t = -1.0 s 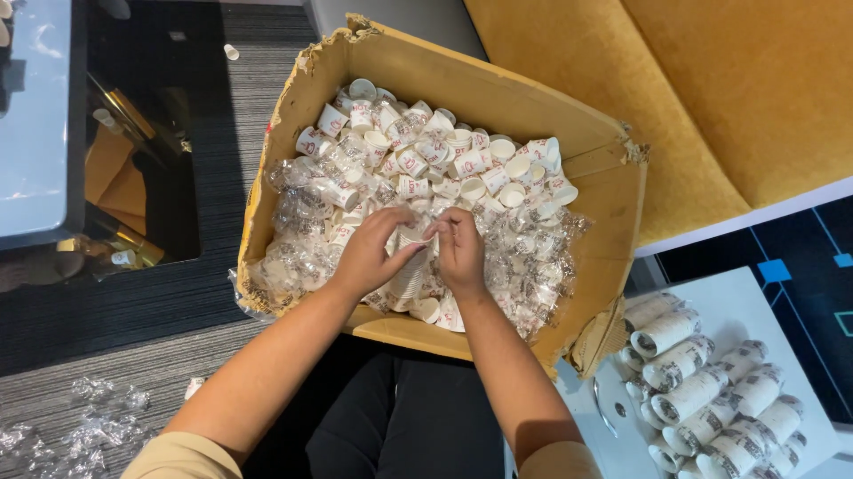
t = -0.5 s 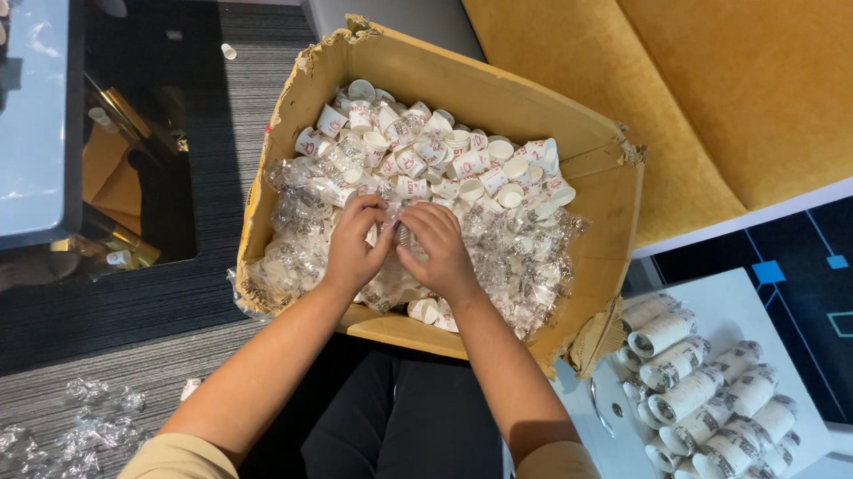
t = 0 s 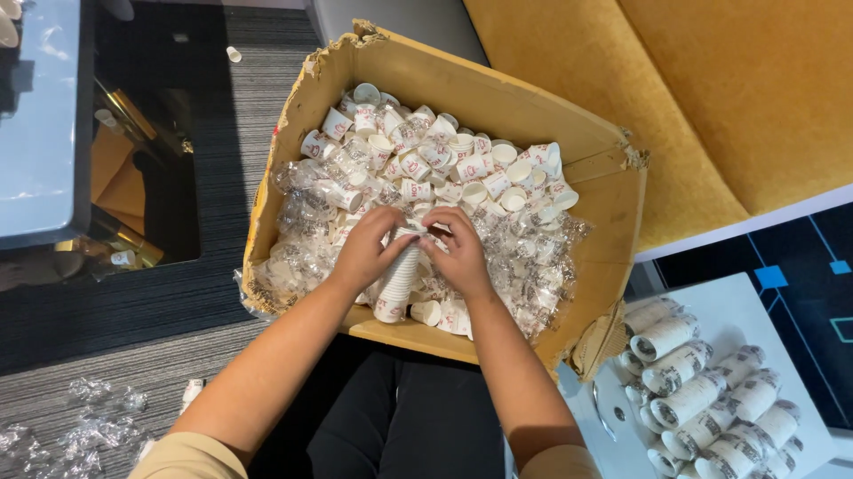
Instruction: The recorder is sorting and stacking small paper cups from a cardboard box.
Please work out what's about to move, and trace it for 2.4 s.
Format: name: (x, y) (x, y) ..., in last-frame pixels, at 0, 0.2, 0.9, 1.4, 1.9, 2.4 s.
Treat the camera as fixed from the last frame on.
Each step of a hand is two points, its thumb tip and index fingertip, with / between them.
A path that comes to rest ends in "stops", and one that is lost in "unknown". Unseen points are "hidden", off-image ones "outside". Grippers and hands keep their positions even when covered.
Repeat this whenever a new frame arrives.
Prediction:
stack of nested white paper cups: (399, 275) (414, 259) (409, 235) (422, 245) (670, 282) (734, 417)
left hand: (413, 239)/(403, 227) (408, 234)/(398, 232) (409, 252)/(405, 208) (400, 253)/(418, 217) (429, 259)/(429, 225) (432, 254)/(435, 227)
right hand: (414, 248)/(420, 226) (427, 237)/(426, 212) (408, 243)/(414, 234) (407, 254)/(435, 205) (642, 331)/(689, 323) (689, 420)/(732, 423)

